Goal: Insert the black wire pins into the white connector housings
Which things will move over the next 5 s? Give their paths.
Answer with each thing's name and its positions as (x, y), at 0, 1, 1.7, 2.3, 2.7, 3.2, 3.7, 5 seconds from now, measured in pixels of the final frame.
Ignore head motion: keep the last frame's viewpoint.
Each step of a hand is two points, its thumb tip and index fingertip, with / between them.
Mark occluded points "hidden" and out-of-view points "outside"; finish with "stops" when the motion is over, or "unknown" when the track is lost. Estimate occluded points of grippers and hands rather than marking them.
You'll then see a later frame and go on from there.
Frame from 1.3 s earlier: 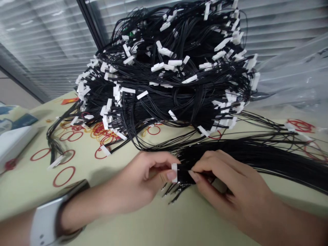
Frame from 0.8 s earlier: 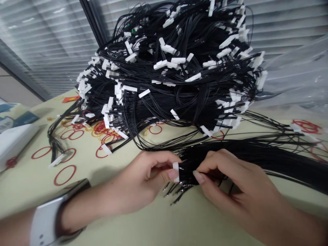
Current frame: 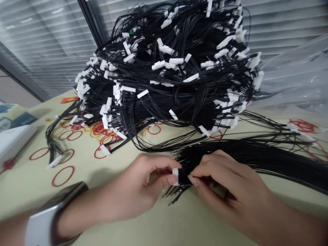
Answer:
white connector housing: (175, 176) (168, 159) (170, 162) (171, 163) (173, 169) (172, 164) (173, 166) (174, 167)
left hand: (175, 175)/(182, 183) (173, 157)/(176, 163) (174, 161)/(177, 165) (171, 165)/(177, 165) (175, 169)/(181, 173) (176, 164)/(178, 169) (178, 166)/(181, 169) (179, 168)/(184, 170)
right hand: (197, 177)/(196, 184) (200, 170)/(196, 178) (197, 165)/(197, 171) (198, 166)/(198, 172) (200, 169)/(198, 176) (203, 174)/(184, 171) (194, 167)/(199, 155) (197, 174)/(196, 158)

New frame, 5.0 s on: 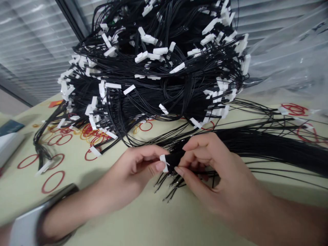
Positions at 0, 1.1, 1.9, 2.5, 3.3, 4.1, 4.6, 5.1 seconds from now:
white connector housing: (163, 163) (168, 170) (164, 162) (165, 166) (172, 176) (160, 158) (165, 163) (166, 165)
black wire with metal pin: (178, 168) (181, 170) (183, 166) (181, 169) (183, 178) hidden hidden hidden
black wire with metal pin: hidden hidden hidden hidden hidden (184, 173) (184, 165) (184, 166)
left hand: (168, 164)/(174, 165) (169, 171)/(174, 178) (166, 162)/(171, 167) (168, 166)/(170, 169) (174, 177)/(177, 183) (164, 156)/(171, 160) (167, 165)/(172, 165) (168, 166)/(173, 167)
right hand: (187, 168)/(184, 152) (192, 176)/(179, 172) (193, 174)/(176, 164) (196, 174)/(181, 174) (195, 188)/(184, 194) (188, 176)/(185, 176) (189, 167)/(186, 170) (187, 170)/(183, 171)

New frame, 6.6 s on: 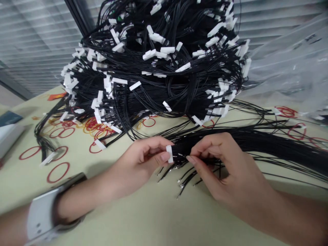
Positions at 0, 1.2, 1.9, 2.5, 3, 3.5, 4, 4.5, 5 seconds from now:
white connector housing: (170, 154) (172, 160) (169, 151) (171, 155) (171, 156) (172, 159) (174, 159) (175, 159) (172, 154)
black wire with metal pin: (191, 157) (189, 163) (191, 160) (188, 161) (187, 162) (188, 164) (188, 162) (184, 162) hidden
left hand: (172, 153)/(175, 156) (175, 160)/(179, 164) (172, 151)/(177, 153) (174, 155)/(178, 156) (174, 155)/(178, 155) (173, 159)/(180, 160) (176, 160)/(179, 165) (179, 159)/(181, 163) (174, 156)/(178, 156)
right hand: (196, 160)/(196, 153) (197, 165)/(197, 158) (196, 161)/(194, 153) (191, 162)/(193, 148) (191, 163)/(195, 153) (191, 166)/(194, 154) (193, 164)/(191, 156) (189, 174)/(185, 169) (190, 161)/(188, 163)

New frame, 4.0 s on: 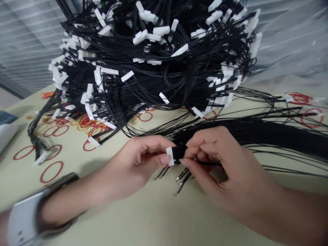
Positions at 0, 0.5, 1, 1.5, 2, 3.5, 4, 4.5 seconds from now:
white connector housing: (170, 156) (172, 156) (168, 151) (168, 152) (164, 148) (165, 151) (165, 157) (168, 160)
black wire with metal pin: hidden hidden (182, 156) (183, 155) (183, 155) (182, 155) (181, 159) (180, 163)
left hand: (172, 157)/(176, 163) (175, 156)/(178, 160) (171, 153)/(175, 153) (170, 154)/(176, 152) (168, 148)/(174, 150) (169, 149)/(174, 154) (169, 158)/(172, 163) (171, 161)/(174, 163)
right hand: (192, 161)/(189, 152) (187, 173)/(183, 168) (188, 158)/(186, 160) (190, 158)/(191, 165) (192, 159)/(192, 166) (187, 157)/(189, 163) (188, 159)/(186, 166) (185, 163)/(185, 171)

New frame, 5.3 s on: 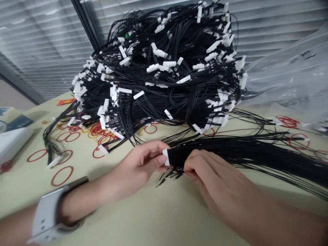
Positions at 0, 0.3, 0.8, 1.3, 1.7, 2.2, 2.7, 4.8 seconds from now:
white connector housing: (166, 157) (166, 157) (168, 161) (168, 162) (171, 167) (175, 172) (169, 168) hidden
left hand: (168, 156)/(174, 158) (168, 157)/(174, 161) (172, 160)/(174, 164) (170, 165)/(174, 165) (170, 167)/(175, 173) (168, 170)/(179, 178) (172, 166)/(178, 169) unknown
right hand: (203, 176)/(189, 181) (191, 168)/(190, 175) (192, 169)/(189, 179) (190, 169)/(189, 179) (191, 172)/(190, 182) (186, 169)/(185, 180) (186, 173)/(186, 180) unknown

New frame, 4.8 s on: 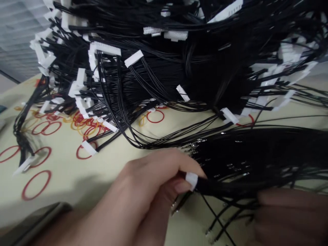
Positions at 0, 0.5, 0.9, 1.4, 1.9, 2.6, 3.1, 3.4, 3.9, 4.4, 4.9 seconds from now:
white connector housing: hidden (189, 177) (187, 174) (191, 178) (190, 169) (193, 172) (194, 175) (195, 181) (194, 185) (197, 186) (194, 179)
black wire with metal pin: hidden hidden (220, 231) (212, 187) (227, 196) (215, 175) (215, 181) (212, 180) (211, 182) (215, 188) (206, 185)

